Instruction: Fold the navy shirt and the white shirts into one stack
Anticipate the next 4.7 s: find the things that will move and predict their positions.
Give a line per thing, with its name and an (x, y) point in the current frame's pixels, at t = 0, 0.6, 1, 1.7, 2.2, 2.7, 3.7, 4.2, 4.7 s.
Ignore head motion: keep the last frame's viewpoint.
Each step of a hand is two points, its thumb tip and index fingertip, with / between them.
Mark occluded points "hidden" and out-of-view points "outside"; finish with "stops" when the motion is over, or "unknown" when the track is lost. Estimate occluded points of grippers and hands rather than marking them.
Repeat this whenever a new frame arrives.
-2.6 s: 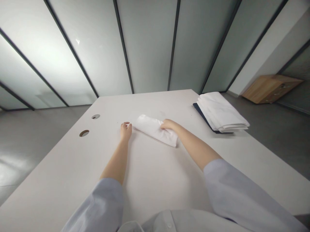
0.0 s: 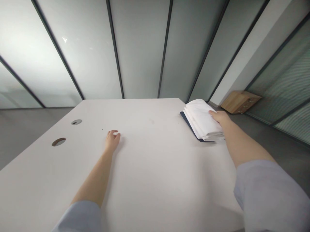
left hand: (119, 134)/(119, 133) (119, 134)/(119, 133) (120, 135)/(120, 133) (136, 140)/(130, 131) (139, 143)/(132, 134) unknown
right hand: (209, 111)/(215, 114) (210, 114)/(219, 118) (212, 105)/(217, 106) (151, 139)/(154, 131) unknown

